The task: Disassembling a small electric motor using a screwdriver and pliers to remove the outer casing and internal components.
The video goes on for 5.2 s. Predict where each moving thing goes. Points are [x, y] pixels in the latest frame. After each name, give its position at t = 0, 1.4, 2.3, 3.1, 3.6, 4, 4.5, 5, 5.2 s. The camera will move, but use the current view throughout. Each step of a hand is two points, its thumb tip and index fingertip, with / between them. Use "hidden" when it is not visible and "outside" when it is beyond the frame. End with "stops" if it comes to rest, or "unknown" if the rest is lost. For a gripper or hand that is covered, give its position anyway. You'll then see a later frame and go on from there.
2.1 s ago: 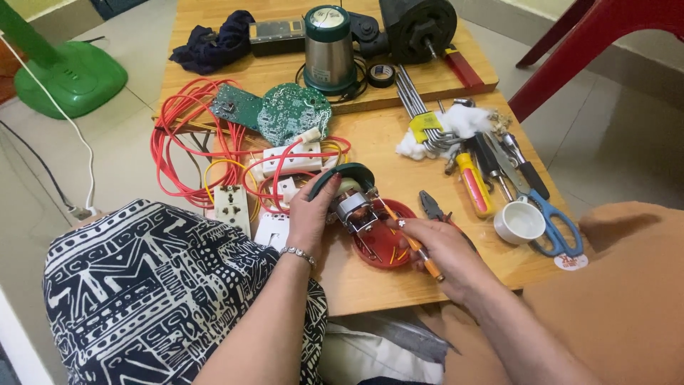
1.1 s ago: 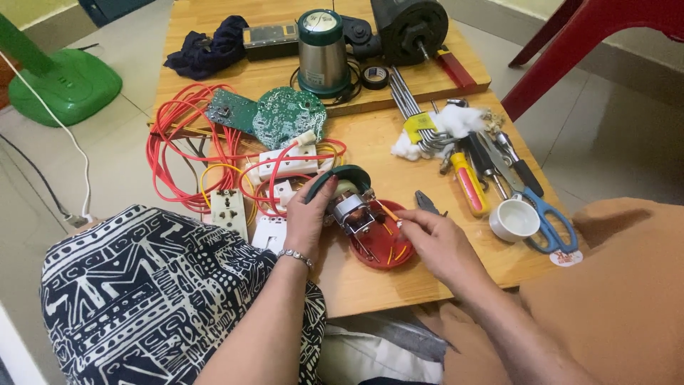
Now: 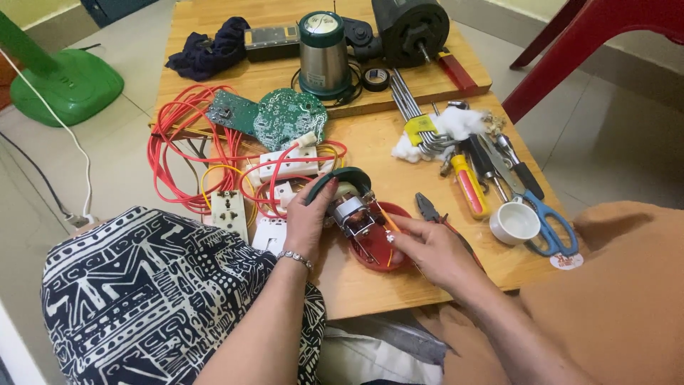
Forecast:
orange screwdriver: [395, 229] [400, 231] [414, 224] [372, 223] [403, 234] [409, 238] [380, 235] stops
small electric motor: [352, 212] [357, 219] [355, 212] [357, 192] [361, 186] [360, 186] [364, 194] stops
left hand: [340, 181]/[329, 175] [348, 188]/[340, 175] [343, 179]/[335, 171] [332, 170]/[327, 168] [331, 170]/[329, 168] [325, 174]/[326, 175] [333, 172]/[332, 166] [336, 176]/[334, 166] [337, 176]/[334, 168]
right hand: [392, 240]/[386, 220] [401, 244]/[394, 222] [398, 232]/[396, 223] [377, 240]/[362, 223] [405, 249]/[397, 231] [395, 264]/[407, 230] [386, 232]/[386, 238] [394, 236]/[384, 235] [394, 236]/[385, 237]

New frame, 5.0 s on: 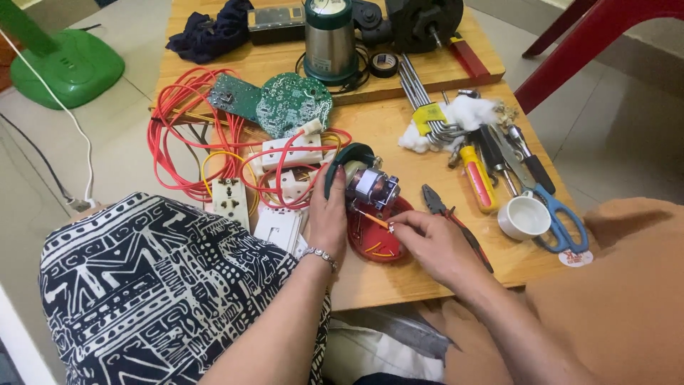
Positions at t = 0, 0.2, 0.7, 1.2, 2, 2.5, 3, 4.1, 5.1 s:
orange screwdriver: [383, 224] [383, 225] [385, 224] [384, 225] [380, 224] [381, 228] [382, 229] [382, 232] [393, 240]
small electric motor: [371, 185] [370, 184] [372, 185] [372, 185] [374, 187] [376, 191] [373, 189] [371, 190] [380, 196]
dark green plastic motor cover: [345, 159] [344, 159] [347, 158] [347, 159] [349, 159] [353, 161] [348, 160] [346, 161] [354, 171]
left hand: [341, 169]/[338, 159] [341, 169]/[338, 160] [347, 170]/[342, 159] [345, 170]/[340, 161] [350, 172]/[343, 161] [354, 171]/[350, 162] [345, 170]/[342, 162] [341, 178]/[337, 168] [356, 179]/[344, 167]
right hand: [398, 231]/[389, 230] [399, 231]/[389, 232] [402, 228]/[390, 230] [398, 230]/[389, 234] [394, 235]/[385, 228] [389, 236]/[381, 232] [395, 236]/[381, 230] [391, 247]/[383, 231] [394, 236]/[387, 242]

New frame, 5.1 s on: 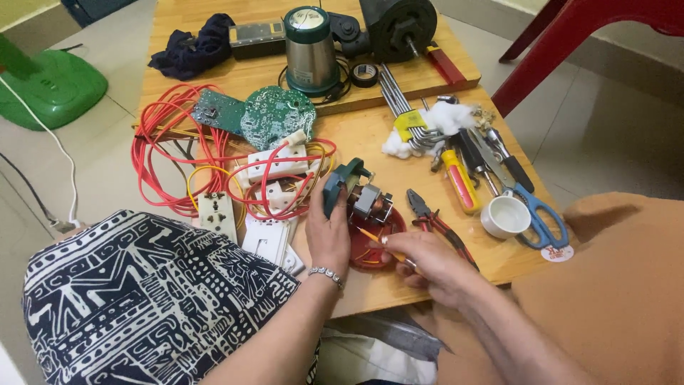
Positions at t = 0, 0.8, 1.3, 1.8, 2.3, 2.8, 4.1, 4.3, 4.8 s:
small electric motor: [369, 201] [359, 193] [358, 194] [357, 194] [358, 194] [354, 191] stops
dark green plastic motor cover: [342, 178] [331, 169] [330, 169] [329, 170] [329, 169] [325, 169] stops
left hand: [344, 186]/[332, 174] [329, 183]/[320, 174] [327, 183]/[320, 175] [326, 183]/[319, 176] [326, 185]/[320, 176] [323, 178]/[316, 174] stops
right hand: [384, 240]/[377, 246] [384, 241]/[372, 227] [382, 247]/[375, 233] [381, 246]/[371, 232] [381, 240]/[373, 228] [387, 238]/[377, 229] [380, 249]/[370, 232] [385, 242]/[377, 241] [381, 247]/[370, 232]

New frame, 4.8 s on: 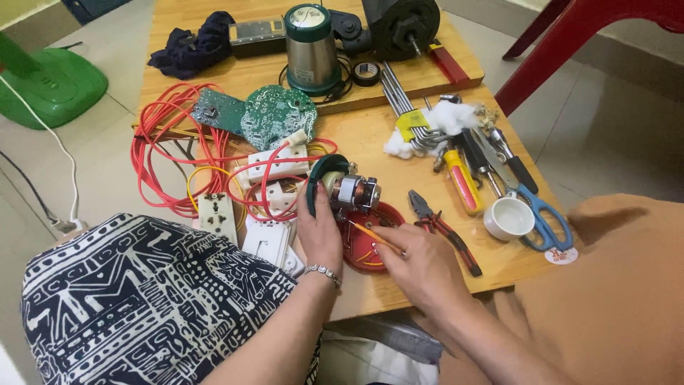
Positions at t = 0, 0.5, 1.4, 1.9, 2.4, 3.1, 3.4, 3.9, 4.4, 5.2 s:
orange screwdriver: [384, 242] [373, 239] [377, 238] [375, 237] [379, 235] [377, 236] [384, 238] [388, 237] [386, 237] [394, 229]
right hand: [382, 249]/[370, 233] [381, 244]/[375, 231] [382, 248]/[368, 231] [386, 247]/[379, 235] [390, 244]/[380, 244] [388, 243]/[380, 246] [390, 253]/[384, 236] [387, 251]/[383, 232] [387, 252]/[384, 233] [393, 244]/[389, 226]

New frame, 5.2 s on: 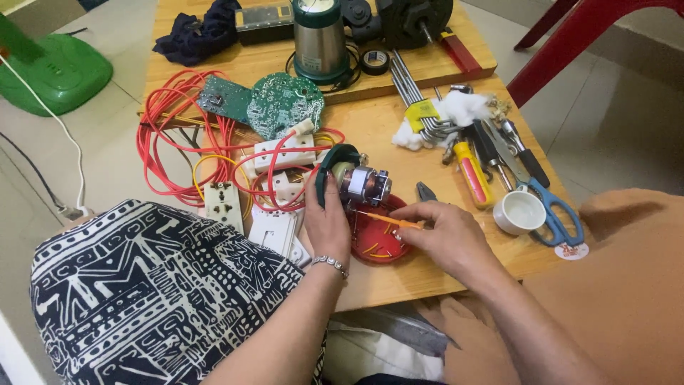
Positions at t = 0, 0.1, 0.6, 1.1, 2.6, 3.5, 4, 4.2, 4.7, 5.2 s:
orange screwdriver: [401, 222] [401, 224] [404, 224] [393, 224] [383, 223] [396, 219] [406, 209] [407, 210] stops
small electric motor: [362, 183] [363, 184] [363, 184] [362, 184] [363, 184] [362, 182] [372, 195] [372, 194] [376, 199] [382, 199]
dark green plastic motor cover: [333, 160] [334, 160] [334, 160] [333, 160] [334, 160] [333, 161] [347, 171] [346, 169] [351, 172] [356, 175]
left hand: [330, 171]/[325, 166] [330, 171]/[325, 166] [330, 172]/[325, 168] [331, 173]/[324, 168] [332, 173]/[325, 167] [330, 173]/[326, 168] [344, 180]/[338, 167] [343, 179]/[337, 166] [349, 180]/[344, 168] [368, 175]/[353, 157]
right hand: [400, 238]/[395, 220] [400, 240]/[395, 219] [402, 239]/[394, 221] [403, 235]/[398, 221] [392, 228]/[385, 224] [383, 226]/[382, 214] [382, 204]/[391, 200] [386, 211]/[387, 205] stops

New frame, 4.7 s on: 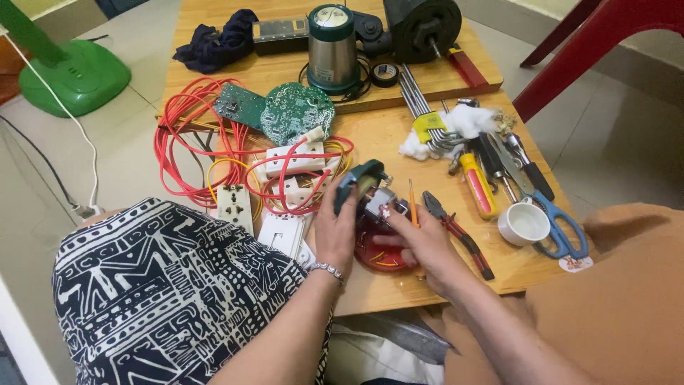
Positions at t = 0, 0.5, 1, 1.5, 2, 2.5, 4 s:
orange screwdriver: [415, 217] [415, 219] [415, 218] [416, 218] [417, 218] [417, 218] [449, 233]
small electric motor: [381, 204] [387, 205] [387, 203] [387, 202] [389, 202] [388, 201] [425, 191]
dark green plastic motor cover: [357, 178] [362, 181] [361, 181] [361, 180] [364, 178] [360, 178] [375, 155]
left hand: [355, 185]/[350, 174] [374, 180]/[359, 163] [369, 177]/[357, 162] [372, 173]/[359, 158] [377, 175]/[361, 158] [377, 174]/[359, 159] [349, 184]/[359, 170]
right hand: [389, 210]/[391, 210] [387, 214]/[390, 214] [378, 217]/[387, 215] [382, 214]/[387, 215] [385, 214]/[389, 219] [386, 213]/[391, 219] [442, 185]/[432, 200]

